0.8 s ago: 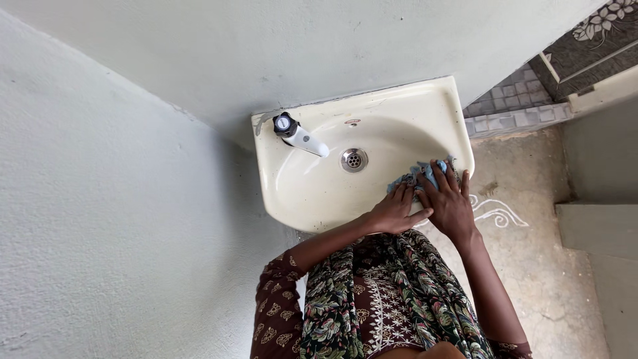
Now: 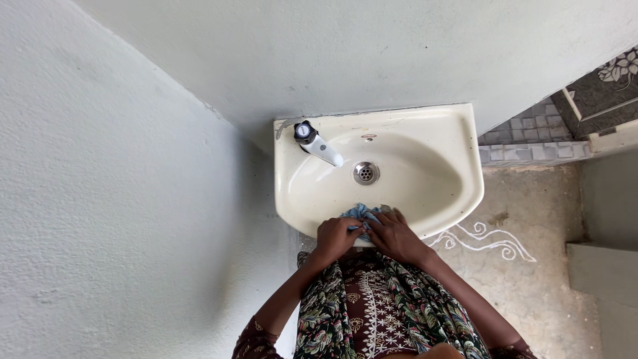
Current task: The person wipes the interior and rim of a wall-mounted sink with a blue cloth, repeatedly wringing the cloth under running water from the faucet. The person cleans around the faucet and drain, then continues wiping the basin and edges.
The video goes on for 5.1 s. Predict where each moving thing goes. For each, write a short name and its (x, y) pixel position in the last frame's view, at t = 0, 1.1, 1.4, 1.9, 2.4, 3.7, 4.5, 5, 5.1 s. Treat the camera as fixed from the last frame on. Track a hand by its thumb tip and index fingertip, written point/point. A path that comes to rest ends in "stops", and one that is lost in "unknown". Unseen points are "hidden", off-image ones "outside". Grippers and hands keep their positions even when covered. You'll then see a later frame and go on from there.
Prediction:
blue cloth: (365, 217) (462, 113) (467, 148) (448, 120) (426, 116) (408, 119) (490, 136) (493, 99) (489, 103)
left hand: (363, 230)/(360, 227) (447, 127)/(453, 107) (445, 165)/(454, 139) (436, 139)/(436, 115) (417, 136)/(417, 112) (398, 135)/(390, 118) (474, 146)/(484, 136) (475, 109)/(483, 100) (472, 115)/(481, 105)
right hand: (371, 235)/(367, 217) (463, 130)/(461, 111) (468, 170)/(468, 146) (450, 141)/(447, 118) (436, 140)/(431, 121) (418, 134)/(407, 123) (495, 163)/(496, 141) (498, 120)/(491, 100) (499, 126)/(491, 106)

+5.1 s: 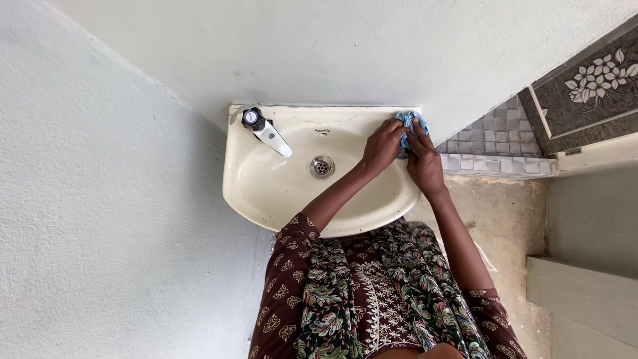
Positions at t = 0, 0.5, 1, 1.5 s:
blue cloth: (410, 129) (412, 199) (409, 133) (394, 182)
left hand: (396, 139)/(404, 130) (402, 219)/(408, 204) (400, 160)/(400, 136) (387, 211)/(386, 186)
right hand: (416, 153)/(409, 132) (416, 221)/(417, 198) (412, 153)/(406, 128) (390, 208)/(388, 182)

